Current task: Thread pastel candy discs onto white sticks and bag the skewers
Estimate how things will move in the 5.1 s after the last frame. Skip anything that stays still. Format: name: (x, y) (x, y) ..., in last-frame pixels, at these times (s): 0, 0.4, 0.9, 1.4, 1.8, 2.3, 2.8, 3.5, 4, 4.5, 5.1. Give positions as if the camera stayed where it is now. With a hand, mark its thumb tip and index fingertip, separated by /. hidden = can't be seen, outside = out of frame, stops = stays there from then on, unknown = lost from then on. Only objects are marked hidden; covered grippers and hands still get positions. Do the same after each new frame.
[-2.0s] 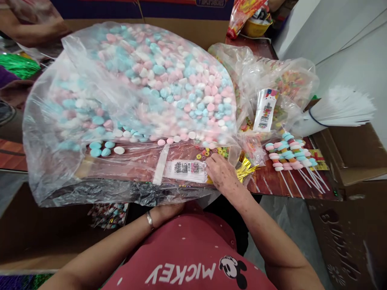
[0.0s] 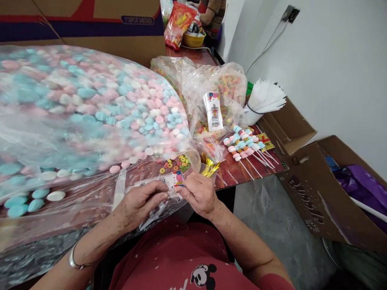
clear printed candy sleeve: (162, 190) (154, 198) (145, 190) (138, 192) (136, 192) (135, 193) (137, 193) (133, 194) stops
pastel candy skewer with blue ends: hidden (246, 140) (248, 137) (178, 162) (174, 169) (178, 173) (177, 174) (181, 167) (180, 169) stops
left hand: (165, 193)/(166, 197) (157, 190)/(160, 193) (143, 181)/(146, 185) (134, 183)/(138, 188) (134, 183)/(134, 193) (136, 187)/(133, 198) (137, 188)/(135, 197) (134, 186)/(137, 196) (137, 190)/(139, 198) (137, 190)/(138, 199) (138, 193)/(138, 201)
right hand: (175, 190)/(185, 200) (256, 152)/(253, 149) (266, 147)/(260, 150) (212, 161)/(207, 162) (208, 163)/(202, 165) (210, 162)/(204, 165) (208, 163)/(203, 165) (214, 161)/(209, 162) (212, 161)/(207, 162) (212, 162)/(207, 164) (210, 163)/(205, 165)

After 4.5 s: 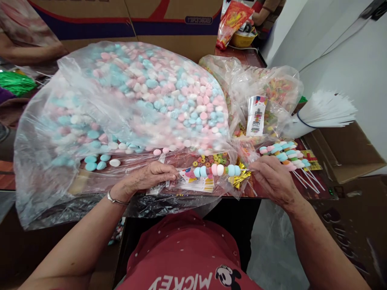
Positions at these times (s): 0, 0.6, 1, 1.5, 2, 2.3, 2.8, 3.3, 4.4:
clear printed candy sleeve: (168, 181) (168, 182) (167, 182) (168, 182) (168, 183) (168, 183) (169, 182) (170, 183) (165, 172)
pastel candy skewer with blue ends: (217, 171) (215, 171) (215, 172) (215, 173) (213, 175) (213, 175) (211, 178) (207, 182) (194, 182)
left hand: (176, 177)/(173, 186) (176, 181)/(173, 187) (177, 180)/(173, 186) (177, 181)/(174, 188) (177, 182)/(173, 190) (177, 181)/(173, 190) (178, 181)/(173, 189) (176, 179)/(171, 187) (181, 169)/(182, 167)
right hand: (253, 170)/(247, 170) (249, 170)/(243, 171) (250, 171)/(243, 172) (247, 173)/(241, 173) (248, 174)/(240, 174) (247, 175)/(239, 175) (245, 176)/(237, 176) (239, 184)/(234, 187) (220, 197)/(216, 200)

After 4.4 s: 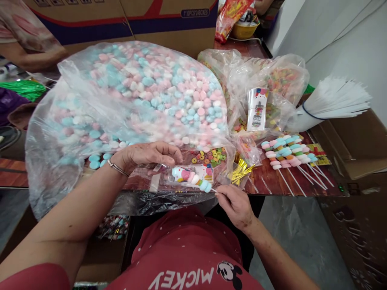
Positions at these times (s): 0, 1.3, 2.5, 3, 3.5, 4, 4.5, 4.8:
clear printed candy sleeve: (161, 168) (184, 146) (180, 153) (178, 157) (168, 186) (175, 196) (173, 205) (178, 201)
pastel candy skewer with blue ends: (192, 178) (195, 166) (183, 162) (181, 164) (170, 187) (175, 197) (172, 206) (177, 202)
left hand: (176, 165)/(179, 163) (193, 135)/(193, 135) (195, 145)/(185, 159) (192, 155)/(190, 164) unknown
right hand: (218, 193)/(213, 196) (208, 196)/(202, 194) (199, 184)/(193, 186) (191, 173)/(185, 171) (191, 180)/(192, 184) (199, 182)/(199, 184) (199, 195)/(198, 195) (209, 189)/(210, 190)

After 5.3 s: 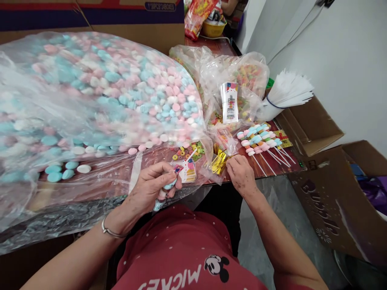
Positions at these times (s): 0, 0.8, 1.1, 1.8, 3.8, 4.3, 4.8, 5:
clear printed candy sleeve: (166, 188) (166, 191) (165, 191) (153, 199) hidden hidden hidden hidden
pastel candy skewer with blue ends: (166, 189) (165, 192) (164, 192) (153, 199) hidden hidden hidden hidden
gold twist tie: (228, 160) (170, 167) (177, 168) hidden hidden hidden hidden hidden
clear printed candy sleeve: (174, 169) (174, 169) (174, 169) (174, 169) (174, 169) (155, 173) (165, 189) (165, 188)
left hand: (178, 173)/(171, 179) (179, 170)/(175, 171) (180, 171)/(176, 173) (174, 201)/(177, 200) unknown
right hand: (228, 163)/(227, 169) (181, 171)/(182, 180) (180, 174)/(179, 177) (177, 196)/(174, 197) (188, 163)/(188, 164) (173, 170)/(171, 171) (188, 173)/(180, 170) (189, 167)/(189, 152)

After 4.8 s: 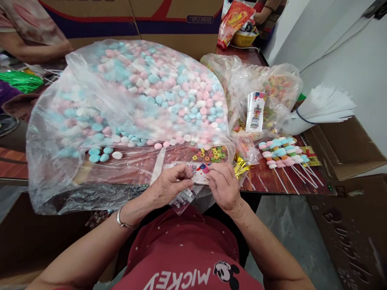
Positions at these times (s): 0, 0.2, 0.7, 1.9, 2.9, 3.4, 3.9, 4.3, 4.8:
clear printed candy sleeve: (189, 187) (189, 186) (196, 179) (196, 180) (187, 185) (179, 180) (175, 180) (175, 181) (176, 183)
pastel candy skewer with pink ends: hidden hidden hidden hidden (286, 153) (285, 155) (241, 166) (220, 170) (216, 175)
left hand: (193, 182)/(189, 181) (190, 179)/(192, 176) (192, 178)/(188, 185) (196, 180)/(193, 186) (190, 181)/(189, 184) (183, 174)/(183, 175) (182, 172)/(182, 176) (183, 174)/(181, 179) (188, 180)/(183, 185)
right hand: (210, 177)/(204, 172) (211, 171)/(213, 156) (206, 176)/(204, 181) (203, 175)/(203, 177) (302, 172)/(301, 167) (296, 175)/(289, 175) (278, 178)/(270, 172) (257, 177)/(248, 171) (251, 177)/(242, 176)

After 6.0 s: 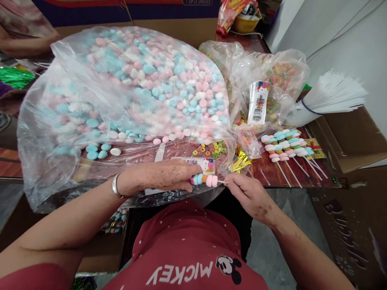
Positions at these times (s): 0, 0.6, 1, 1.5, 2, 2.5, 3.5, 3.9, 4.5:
clear printed candy sleeve: (171, 185) (170, 185) (173, 166) (169, 138) (166, 144) (174, 142) (171, 141) (183, 147) (177, 155)
pastel candy skewer with pink ends: (197, 179) (195, 179) (201, 182) (192, 165) (184, 168) (186, 166) (186, 164) (188, 162) (182, 162)
left hand: (193, 186)/(202, 179) (191, 196)/(199, 184) (198, 174)/(213, 173) (181, 185)/(194, 186) (177, 128)/(175, 133) (186, 132)/(182, 135) (181, 126)/(178, 131) (198, 143)/(193, 147) (176, 127)/(175, 133)
right hand: (227, 181)/(225, 190) (225, 183)/(222, 189) (214, 187)/(211, 196) (211, 184)/(206, 191) (205, 187)/(199, 188) (200, 187)/(195, 191) (203, 187)/(197, 186) (199, 176)/(195, 183) (199, 180)/(196, 186)

